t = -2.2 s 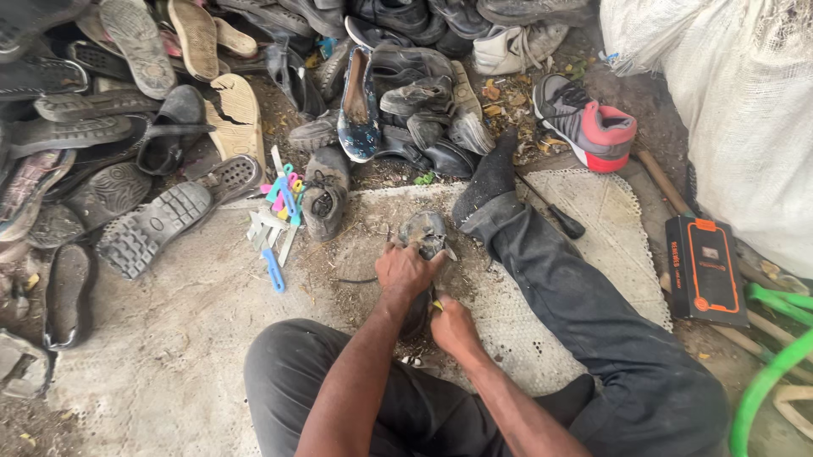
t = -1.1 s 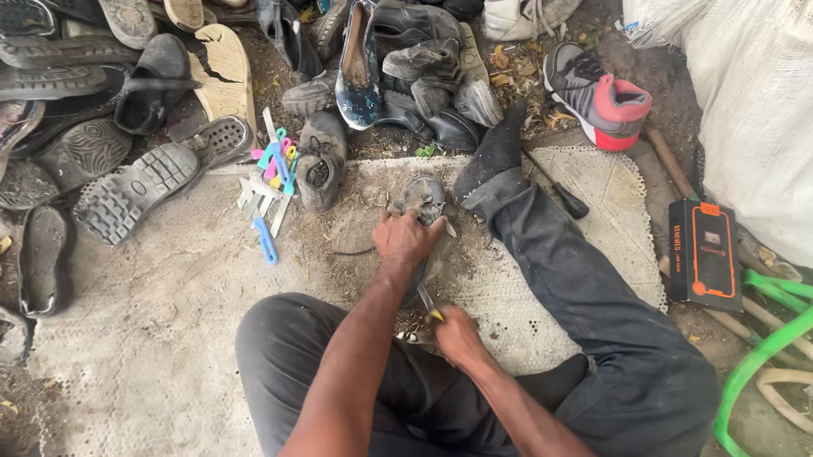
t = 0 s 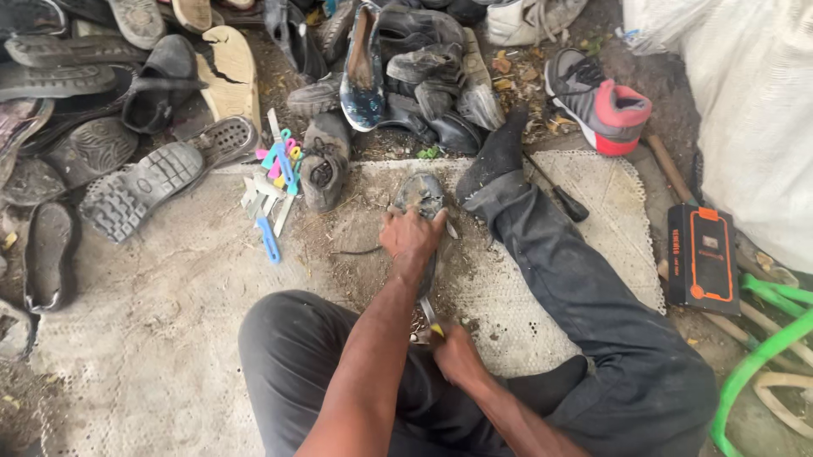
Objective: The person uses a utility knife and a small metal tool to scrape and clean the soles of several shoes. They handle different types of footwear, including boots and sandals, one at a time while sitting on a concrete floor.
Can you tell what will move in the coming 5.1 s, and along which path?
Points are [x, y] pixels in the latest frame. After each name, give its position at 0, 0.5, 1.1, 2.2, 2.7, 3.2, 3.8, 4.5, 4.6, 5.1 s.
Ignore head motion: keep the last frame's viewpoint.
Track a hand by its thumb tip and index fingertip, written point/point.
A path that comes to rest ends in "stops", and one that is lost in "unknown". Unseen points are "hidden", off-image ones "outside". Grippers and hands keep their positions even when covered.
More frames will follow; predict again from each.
yellow-handled utility knife: [434, 325] [456, 297] [467, 309] [456, 298] [467, 274] [465, 255] [456, 276] [452, 269] [456, 282] [448, 281]
dusty black shoe with grid-patterned sole: [419, 234] [405, 244] [406, 237] [405, 240] [390, 260] [396, 265] [399, 266] [409, 261] stops
left hand: [447, 213]/[415, 218] [440, 235]/[426, 241] [446, 237]/[439, 238] [443, 227]/[436, 227] [431, 226]/[409, 231] [456, 238]/[444, 230] [448, 230]/[436, 228] [445, 217]/[438, 210] [447, 219]/[439, 213] [440, 215]/[433, 212]
right hand: [433, 334]/[430, 330] [459, 305]/[462, 313] [465, 316]/[471, 319] [449, 302]/[454, 303] [464, 280]/[468, 280] [462, 260]/[467, 265] [453, 285]/[455, 289] [456, 280]/[449, 275] [453, 287]/[455, 289] [447, 290]/[447, 291]

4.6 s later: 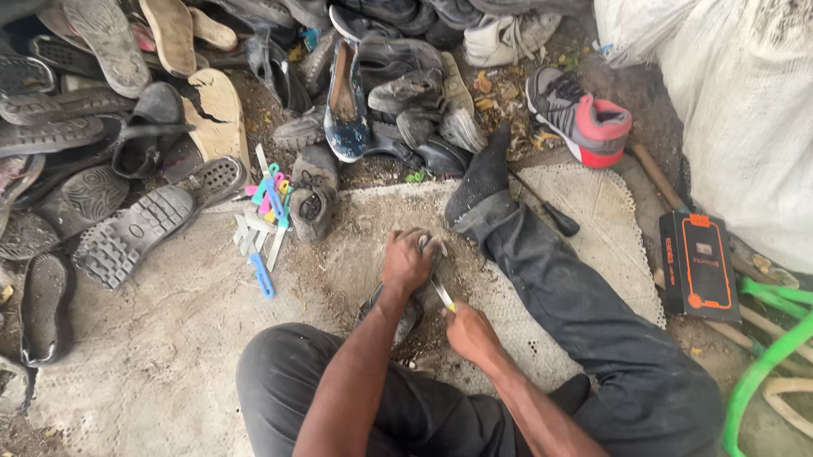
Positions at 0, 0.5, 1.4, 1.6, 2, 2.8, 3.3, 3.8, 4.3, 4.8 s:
yellow-handled utility knife: [450, 305] [443, 304] [460, 288] [443, 267] [457, 315] [444, 271] [462, 280] [451, 282] [455, 296] [449, 306]
left hand: [437, 242]/[430, 236] [429, 239]/[423, 235] [416, 238]/[413, 236] [414, 237]/[411, 236] [420, 237]/[415, 237] [442, 326]/[443, 302] [435, 255]/[414, 227] [425, 244]/[402, 227] [419, 242]/[398, 227] [430, 250]/[410, 232]
right hand: [447, 310]/[449, 312] [442, 313]/[442, 314] [460, 294]/[461, 295] [449, 278]/[445, 274] [455, 321]/[459, 323] [450, 287]/[446, 259] [465, 293]/[463, 277] [453, 287]/[453, 285] [457, 302]/[461, 304] [445, 310]/[450, 310]

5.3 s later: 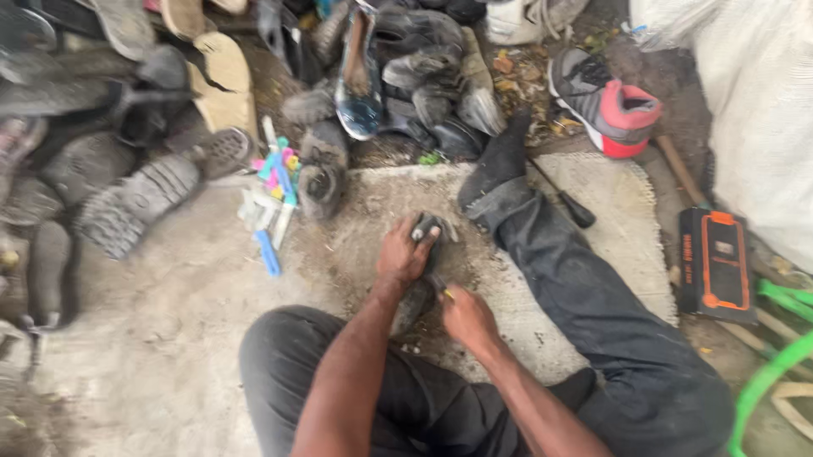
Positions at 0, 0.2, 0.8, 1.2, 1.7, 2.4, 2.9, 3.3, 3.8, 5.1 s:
yellow-handled utility knife: [447, 292] [451, 321] [453, 295] [451, 309] [446, 364] [450, 321] [438, 347] [434, 362] [419, 371] [471, 304]
dusty black shoe with grid-patterned sole: [419, 274] [417, 267] [413, 264] [413, 261] [411, 255] [412, 256] [415, 255] stops
left hand: [432, 231]/[414, 212] [436, 232]/[418, 212] [435, 221]/[407, 202] [424, 214]/[396, 197] [421, 207]/[392, 193] [423, 208]/[395, 191] [425, 208]/[398, 194] [418, 203]/[390, 198] [405, 197]/[377, 198] [288, 279]/[267, 256]
right hand: [443, 294]/[447, 298] [449, 327]/[452, 320] [454, 305]/[452, 299] [446, 313]/[452, 300] [445, 373]/[446, 372] [448, 331]/[447, 324] [442, 358]/[438, 365] [431, 367]/[429, 361] [414, 377]/[405, 366] [468, 310]/[471, 287]

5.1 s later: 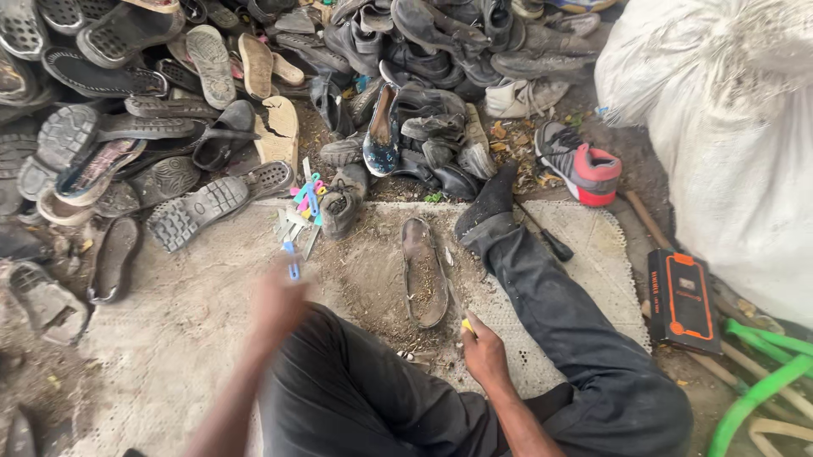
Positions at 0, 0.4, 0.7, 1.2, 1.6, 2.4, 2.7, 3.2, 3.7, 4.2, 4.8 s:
yellow-handled utility knife: [465, 322] [462, 331] [457, 324] [458, 278] [420, 260] [412, 254] [428, 264] [471, 329] [471, 305] [453, 309] [447, 311]
dusty black shoe with grid-patterned sole: [423, 273] [424, 272] [425, 259] [412, 260] [403, 247] [392, 242] [392, 242] [392, 242] [395, 261] outside hidden
dirty brown insole: [423, 273] [424, 272] [421, 281] [418, 289] [407, 290] [263, 234] [71, 310] hidden hidden hidden hidden
small gray lace-up shoe: [342, 202] [342, 202] [342, 202] [342, 202] [342, 202] [342, 202] [342, 202] [342, 202] [342, 202] [342, 202] [342, 176]
left hand: [312, 278]/[299, 259] [415, 233]/[401, 213] [422, 250]/[423, 240] [401, 292]/[416, 288] [405, 308]/[413, 306] [230, 243]/[225, 232] [66, 306]/[50, 297] [363, 295]/[364, 287] [382, 289]/[386, 283] [116, 76]/[109, 73] [344, 201]/[332, 194]
right hand: [462, 327]/[466, 307] [464, 341]/[465, 321] [457, 335]/[456, 314] [464, 294]/[462, 272] [425, 269]/[430, 275] [420, 263]/[416, 251] [431, 270]/[427, 254] [469, 332]/[472, 311] [468, 309]/[471, 293] [450, 313]/[452, 297] [444, 313]/[446, 301]

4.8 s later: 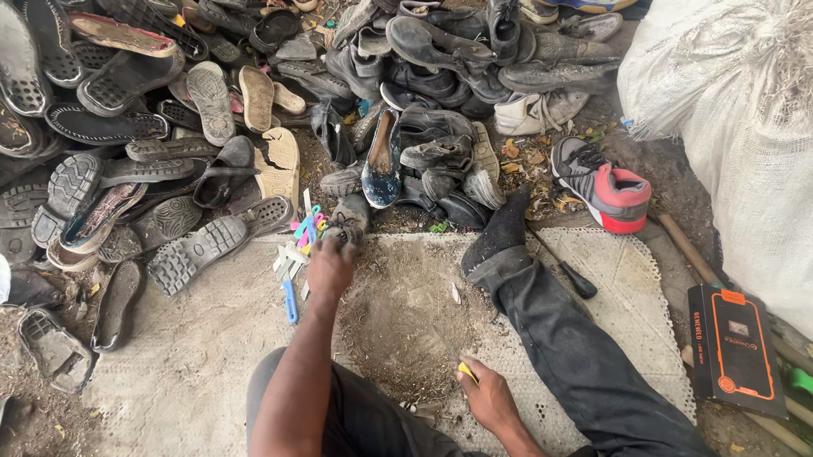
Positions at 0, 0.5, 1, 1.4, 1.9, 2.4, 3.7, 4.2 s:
small gray lace-up shoe: [346, 226] [347, 225] [416, 326] [434, 340] [430, 340] [431, 337] [425, 333] [421, 328]
gray sock: hidden hidden hidden [417, 342] outside stops
left hand: [350, 249]/[338, 241] [354, 242]/[343, 243] [428, 327]/[433, 331] [413, 359]/[422, 356] [139, 402]/[144, 389] [446, 352]/[442, 347] [64, 384]/[60, 379] [455, 378]/[419, 352]
right hand: [459, 373]/[463, 356] [461, 373]/[464, 356] [448, 383]/[477, 344] [449, 383]/[476, 347] [447, 386]/[474, 345] [449, 384]/[470, 346] [440, 382]/[475, 337] [462, 373]/[474, 340]

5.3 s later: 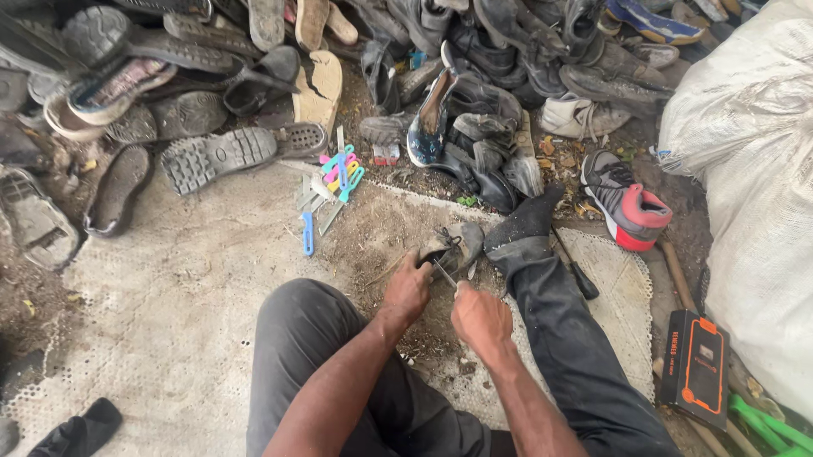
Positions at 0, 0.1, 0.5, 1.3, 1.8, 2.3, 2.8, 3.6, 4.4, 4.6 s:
yellow-handled utility knife: [456, 286] [455, 282] [450, 284] [453, 293] [452, 292] [454, 304] [455, 305] [446, 310] [437, 313] [433, 329]
left hand: [427, 277]/[427, 269] [425, 277]/[429, 271] [431, 283]/[438, 277] [431, 278]/[434, 274] [437, 276]/[435, 272] [445, 282]/[435, 276] [459, 278]/[443, 276] [458, 268]/[453, 273] stops
right hand: [461, 296]/[463, 295] [461, 291]/[464, 292] [452, 292]/[456, 291] [456, 313]/[458, 298] [451, 294]/[452, 291] [454, 309]/[447, 310] [456, 310]/[448, 307] [444, 313]/[439, 319] [435, 320]/[433, 318] [433, 329]/[430, 330]

